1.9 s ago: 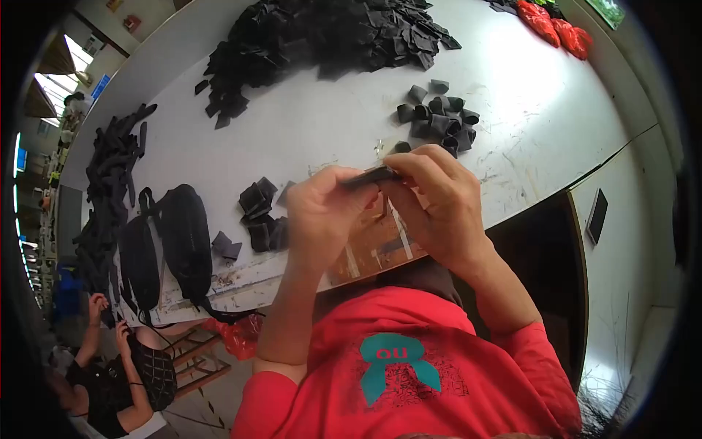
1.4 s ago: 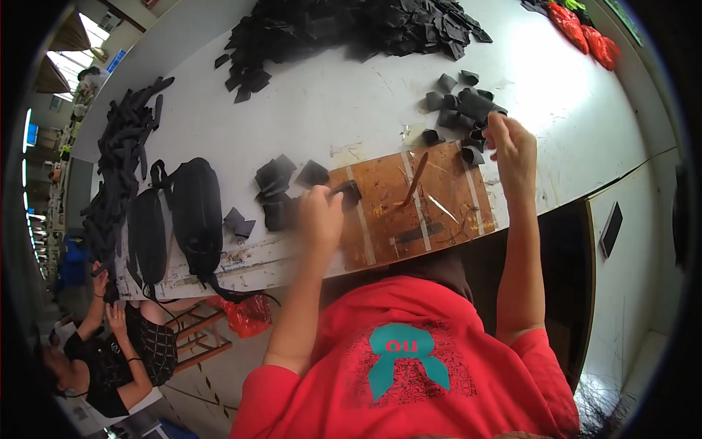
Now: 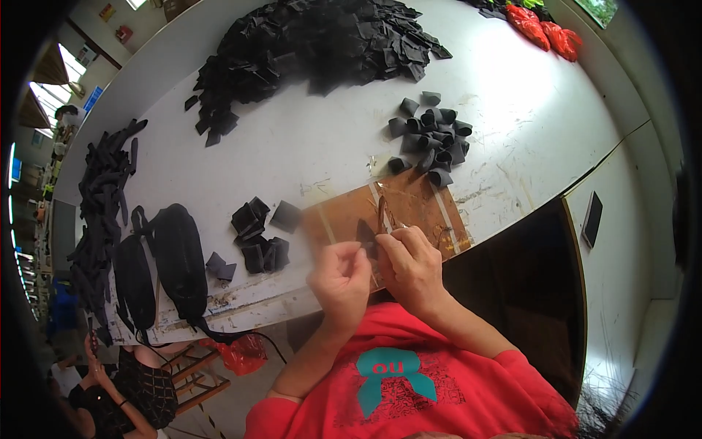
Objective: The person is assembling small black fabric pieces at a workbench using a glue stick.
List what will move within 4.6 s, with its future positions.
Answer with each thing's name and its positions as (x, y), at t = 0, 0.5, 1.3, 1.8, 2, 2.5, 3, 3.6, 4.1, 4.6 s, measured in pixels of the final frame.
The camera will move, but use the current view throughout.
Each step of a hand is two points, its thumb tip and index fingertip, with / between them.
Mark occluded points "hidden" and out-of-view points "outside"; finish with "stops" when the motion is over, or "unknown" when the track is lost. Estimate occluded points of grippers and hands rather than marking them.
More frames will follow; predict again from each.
black fabric piece: (366, 238) (376, 247) (388, 209) (385, 205) (401, 201) (366, 215) (319, 260) (246, 283) (217, 291) (217, 291)
black fabric piece: (286, 216) (286, 216) (286, 216) (286, 216) (286, 216) (286, 216) (286, 216) (286, 216) (292, 208) (351, 265)
left hand: (360, 247)/(355, 240) (362, 239)/(362, 230) (376, 208)/(381, 191) (364, 198)/(368, 179) (382, 204)/(394, 190) (365, 205)/(367, 190) (296, 261)/(299, 250) (221, 286)/(216, 282) (289, 208)/(278, 208) (357, 277)/(349, 262)
right hand: (386, 244)/(382, 237) (379, 231)/(384, 249) (378, 231)/(399, 185) (376, 220)/(390, 188) (393, 213)/(403, 186) (399, 209)/(405, 190) (331, 267)/(325, 251) (337, 289)/(329, 272) (354, 285)/(351, 274) (357, 264)/(359, 254)

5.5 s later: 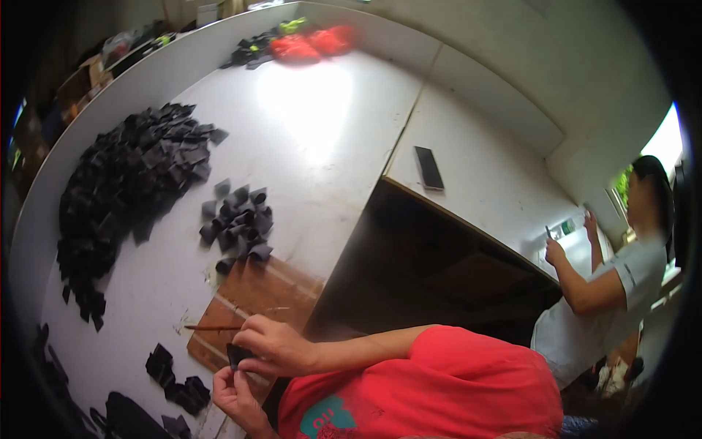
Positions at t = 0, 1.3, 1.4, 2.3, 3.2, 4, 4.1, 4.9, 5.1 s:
black fabric piece: (238, 356) (247, 369) (241, 369) (206, 330) (192, 336) (193, 329) (192, 324) (230, 340) (247, 345)
left hand: (237, 369)/(238, 370) (239, 372)/(231, 364) (231, 372)/(223, 364) (194, 335)/(184, 322) (183, 344)/(180, 335) (193, 329)/(193, 321) (190, 326)/(190, 317) (231, 349)/(226, 348) (243, 348)/(239, 346)
right hand: (245, 364)/(242, 344) (245, 347)/(258, 355) (240, 345)/(253, 351) (195, 310)/(208, 322) (214, 326)/(211, 320) (213, 329)/(208, 321) (209, 326)/(206, 319) (253, 343)/(260, 341) (260, 345)/(257, 338)

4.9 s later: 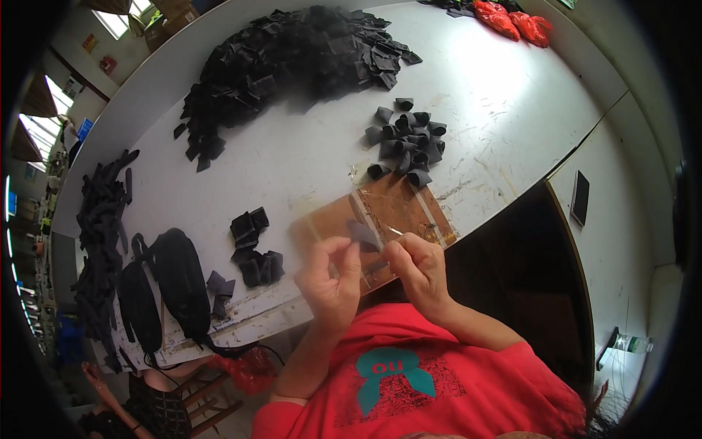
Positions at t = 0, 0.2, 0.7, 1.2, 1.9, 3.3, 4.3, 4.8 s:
black fabric piece: (363, 236) (373, 250) (397, 217) hidden hidden hidden hidden hidden
black fabric piece: hidden hidden hidden hidden (277, 217) (336, 286) (361, 269) (353, 218)
black fabric piece: hidden hidden hidden hidden (275, 205) (301, 237) (301, 237) hidden
left hand: (350, 246)/(346, 242) (360, 252)/(358, 248) (300, 248)/(297, 240) (259, 232)/(254, 225) (272, 229)/(270, 227) (315, 284)/(318, 283) (349, 266)/(349, 260) (332, 211)/(332, 197)
right hand: (380, 251)/(386, 254) (382, 258)/(386, 249) (411, 210)/(412, 206) (392, 194)/(392, 170) (424, 156)/(419, 138) (328, 280)/(331, 276) (367, 258)/(364, 268) (350, 187)/(355, 214)

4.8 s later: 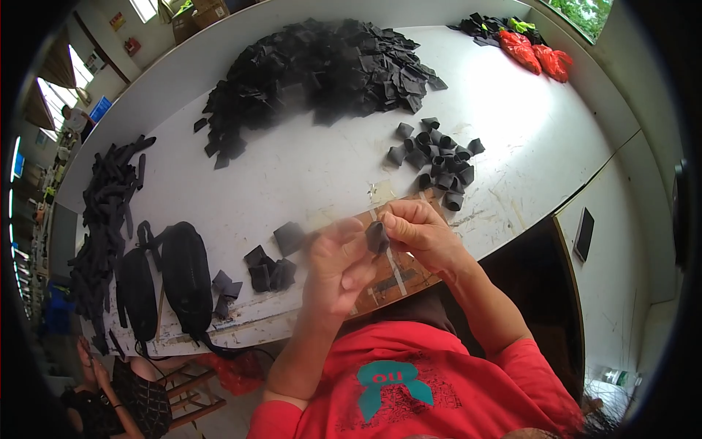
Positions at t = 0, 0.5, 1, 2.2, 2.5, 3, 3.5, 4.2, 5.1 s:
black fabric piece: (376, 237) (383, 231) (364, 232) (433, 185) hidden hidden hidden hidden hidden
black fabric piece: hidden hidden hidden (328, 245) (318, 238) (358, 268) (370, 267) (383, 250) (375, 227)
left hand: (357, 228)/(359, 214) (366, 226)/(368, 211) (336, 230)/(341, 225) (334, 248)/(322, 241) (326, 246)/(321, 246) (353, 272)/(350, 269) (364, 276)/(361, 261) (355, 253)/(356, 235) (355, 226)/(356, 212)
right hand: (378, 207)/(378, 233) (375, 250)/(390, 220) (377, 236)/(383, 225) (441, 187)/(433, 192) (420, 239)/(419, 237) (364, 277)/(366, 266) (379, 263)/(377, 262) (394, 221)/(395, 240) (386, 200)/(390, 227)

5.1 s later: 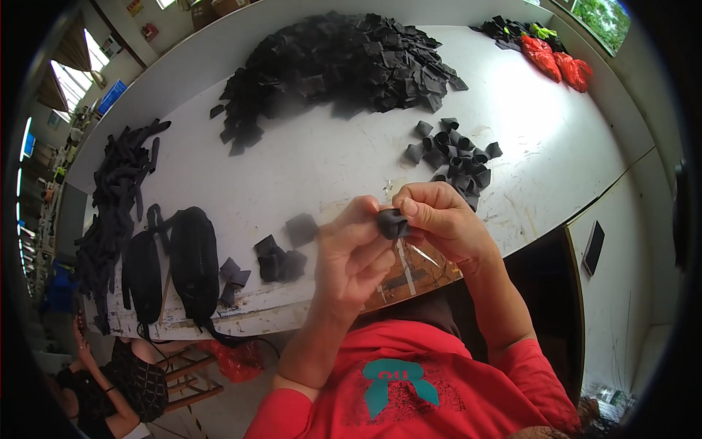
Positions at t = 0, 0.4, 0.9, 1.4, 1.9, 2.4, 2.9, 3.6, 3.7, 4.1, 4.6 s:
black fabric piece: (392, 224) (388, 230) (400, 233) (379, 224) (414, 219) (453, 168) hidden hidden hidden hidden hidden
black fabric piece: (301, 229) (301, 229) (301, 229) (301, 229) (301, 229) (303, 226) (318, 231) (357, 250) (360, 256) (369, 273) (371, 279)
black fabric piece: hidden hidden hidden hidden hidden hidden (315, 233) (338, 248) stops
left hand: (371, 222)/(374, 208) (369, 231)/(378, 214) (397, 235)/(389, 205) (351, 223)/(352, 217) (404, 222)/(405, 213) (298, 226)/(286, 221) (306, 227)/(308, 222) (338, 248)/(341, 234) (331, 251)/(334, 235) (354, 276)/(356, 271) (367, 285)/(367, 283)
right hand: (405, 198)/(406, 225) (395, 204)/(396, 229) (395, 249)/(415, 211) (396, 234)/(403, 222) (411, 229)/(410, 224) (459, 171)/(457, 184) (388, 271)/(390, 266) (353, 259)/(357, 251) (359, 258)/(355, 259) (376, 266)/(364, 273) (370, 293)/(377, 278)

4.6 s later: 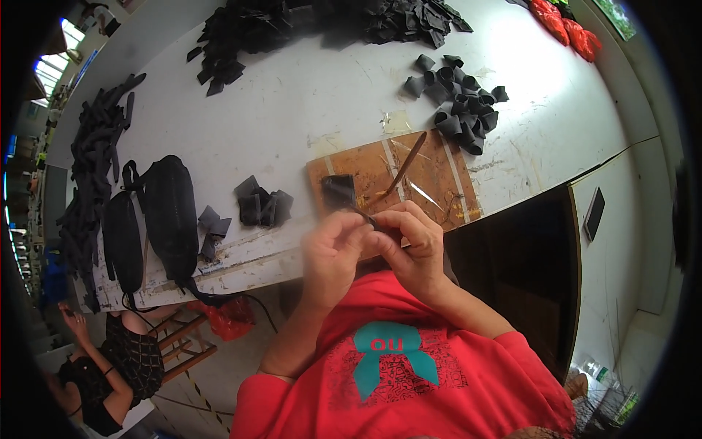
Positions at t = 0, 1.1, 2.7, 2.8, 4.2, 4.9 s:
black fabric piece: (370, 222) (411, 172) (395, 146) (399, 147) hidden hidden
black fabric piece: (338, 191) hidden hidden hidden (373, 192) (397, 204)
left hand: (365, 228)/(364, 226) (372, 180)/(386, 146) (387, 153)/(391, 133) (389, 152)/(394, 133) (379, 209)/(377, 205) (378, 198)/(374, 182)
right hand: (369, 238)/(377, 220) (431, 135)/(421, 167) (412, 168)/(421, 146) (412, 167)/(422, 143) (385, 207)/(389, 202) (413, 183)/(407, 204)

